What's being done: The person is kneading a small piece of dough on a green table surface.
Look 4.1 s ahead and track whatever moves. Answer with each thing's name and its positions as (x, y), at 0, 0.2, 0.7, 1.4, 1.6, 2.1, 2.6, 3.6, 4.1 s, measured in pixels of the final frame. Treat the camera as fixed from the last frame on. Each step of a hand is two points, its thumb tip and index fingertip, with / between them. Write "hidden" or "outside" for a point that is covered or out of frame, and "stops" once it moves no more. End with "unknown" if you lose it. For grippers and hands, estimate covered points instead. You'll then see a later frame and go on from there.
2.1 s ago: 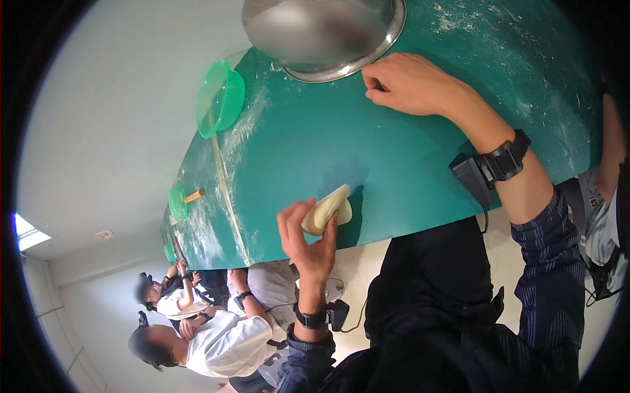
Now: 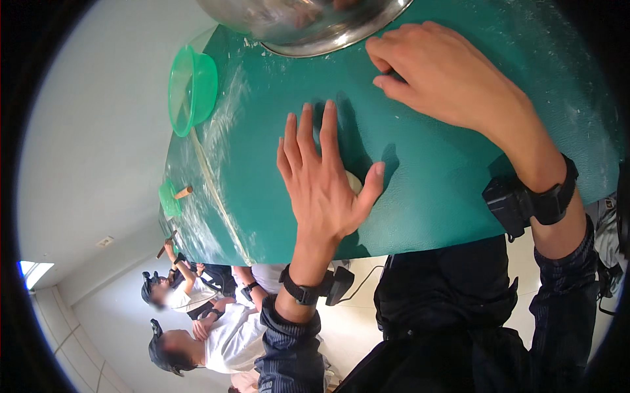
small piece of pale dough: (352, 183) (352, 171) (354, 173) (318, 169) (332, 181) (307, 242) (336, 228) (327, 176) (329, 161)
left hand: (378, 166)/(328, 109) (378, 145)/(326, 90) (348, 91)/(314, 60) (299, 172)/(287, 158) (329, 191)/(279, 180) (299, 246)/(275, 232) (358, 238)/(329, 198) (332, 167)/(318, 128) (312, 123)/(309, 107)
right hand: (384, 80)/(398, 66) (384, 77)/(398, 63) (386, 75)/(399, 61) (385, 74)/(397, 66) (383, 72)/(394, 64) (385, 71)/(396, 66) (397, 74)/(402, 68) (409, 86)/(414, 78) (396, 79)/(410, 72)

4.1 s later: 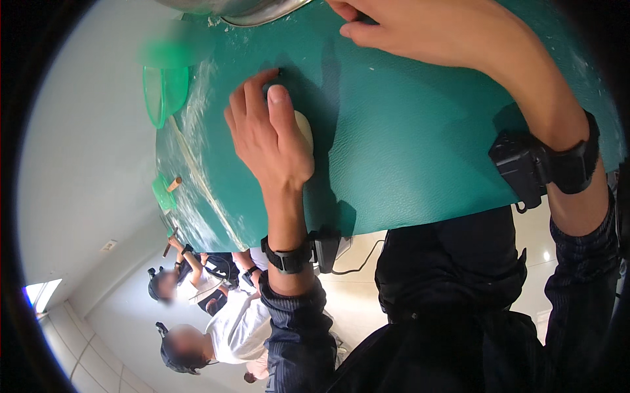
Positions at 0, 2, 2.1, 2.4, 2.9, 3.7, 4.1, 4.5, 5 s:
small piece of pale dough: (302, 131) (273, 115) (277, 117) (280, 205) (297, 221) (311, 174) (306, 145) (305, 140) (289, 118)
left hand: (275, 88)/(276, 73) (266, 127)/(237, 124) (271, 131)/(236, 128) (265, 212)/(245, 200) (297, 228)/(282, 209) (328, 194)/(299, 112) (331, 153)/(288, 78) (281, 103)/(278, 58) (232, 53)/(265, 42)
right hand: (369, 23)/(386, 15) (358, 20)/(371, 17) (357, 19)/(369, 16) (366, 22)/(379, 20) (360, 25)/(375, 22) (354, 19)/(384, 24) (357, 27)/(388, 30) (355, 31)/(385, 33) (356, 30)/(380, 35)

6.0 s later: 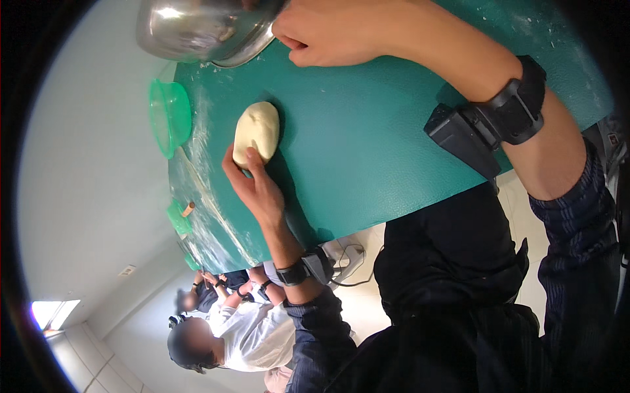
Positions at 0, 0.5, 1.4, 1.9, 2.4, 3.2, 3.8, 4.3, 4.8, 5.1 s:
small piece of pale dough: (257, 133) (269, 224) (281, 195) (282, 167) (266, 150) (252, 145) (258, 214) (278, 230) (283, 215) (290, 193)
left hand: (246, 151)/(240, 144) (256, 232)/(234, 225) (292, 190)/(254, 163) (263, 152)/(247, 118) (210, 144)/(231, 116) (190, 167)/(212, 136) (261, 225)/(239, 217) (279, 242)/(262, 227) (297, 226)/(244, 192) (301, 197)/(252, 160)
right hand: (306, 49)/(317, 40) (304, 51)/(318, 46) (306, 51)/(323, 45) (299, 52)/(318, 44) (297, 52)/(321, 51) (293, 53)/(308, 47) (295, 52)/(309, 46) (302, 50)/(322, 45) (291, 59)/(312, 50) (294, 50)/(314, 44)

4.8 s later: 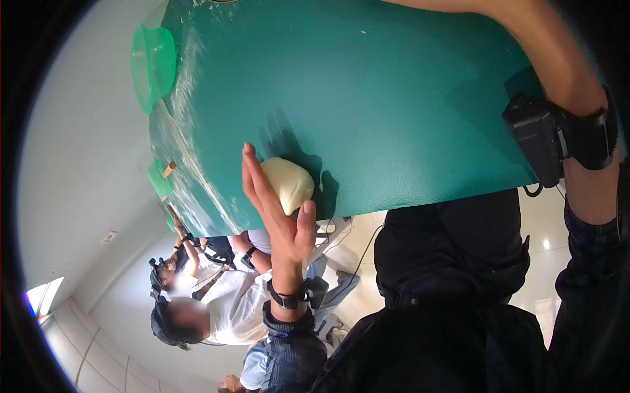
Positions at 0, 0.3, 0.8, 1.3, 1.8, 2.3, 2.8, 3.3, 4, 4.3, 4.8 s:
small piece of pale dough: (287, 183) (300, 157) (298, 126) (321, 120) (300, 100) (274, 87) (247, 76) (259, 153) (282, 156) (293, 145) (301, 123)
left hand: (312, 202)/(242, 153) (324, 167)/(257, 111) (330, 109)/(265, 60) (316, 58)/(256, 33) (281, 27)/(251, 11) (217, 14)/(229, 7) (166, 63)/(183, 44) (245, 183)/(219, 174) (297, 183)/(278, 134) (314, 161)/(277, 102) (312, 110)/(255, 57)

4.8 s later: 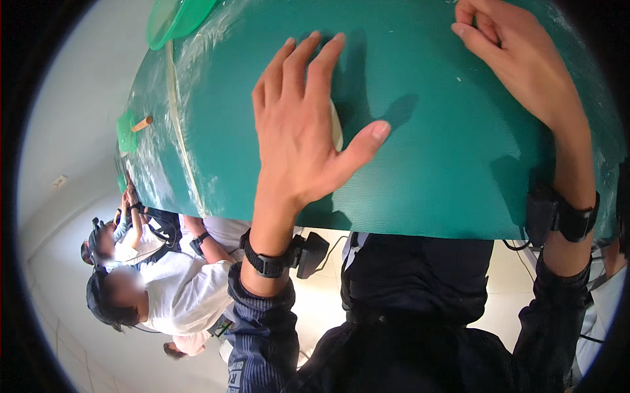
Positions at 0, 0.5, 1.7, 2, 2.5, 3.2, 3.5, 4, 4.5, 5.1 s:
small piece of pale dough: (336, 128) hidden (336, 82) (322, 62) (296, 85) (420, 49) (443, 70) (509, 113) (488, 96) (459, 88)
left hand: (378, 125)/(341, 41) (387, 70)/(332, 13) outside outside outside outside outside outside outside outside
right hand: (462, 34)/(479, 37) (460, 32)/(481, 39) (458, 31)/(470, 27) (461, 33)/(476, 32) (309, 120)/(268, 57) (431, 79)/(378, 10) (433, 105)/(424, 43) (503, 167)/(496, 104) (449, 208)/(475, 101) (428, 132)/(401, 40)

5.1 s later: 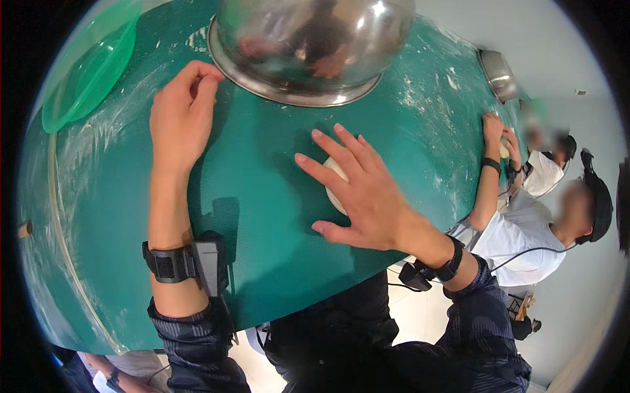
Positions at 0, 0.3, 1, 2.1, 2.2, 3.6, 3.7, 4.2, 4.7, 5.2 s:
small piece of pale dough: (336, 185) (319, 171) (343, 185) (363, 218) (361, 218) (330, 196) (338, 188) (413, 177) (407, 196) (406, 232)
left hand: (209, 78)/(215, 79) (208, 76)/(214, 79) (212, 71)/(215, 77) (216, 71)/(220, 76) stops
right hand: (320, 225)/(300, 159) (299, 207)/(276, 141) (327, 199)/(318, 178) (342, 242)/(338, 182) (340, 240)/(335, 179) (288, 174)/(280, 150) (312, 201)/(302, 180) (420, 182)/(422, 170) (419, 181)/(421, 187) (423, 226)/(417, 210)

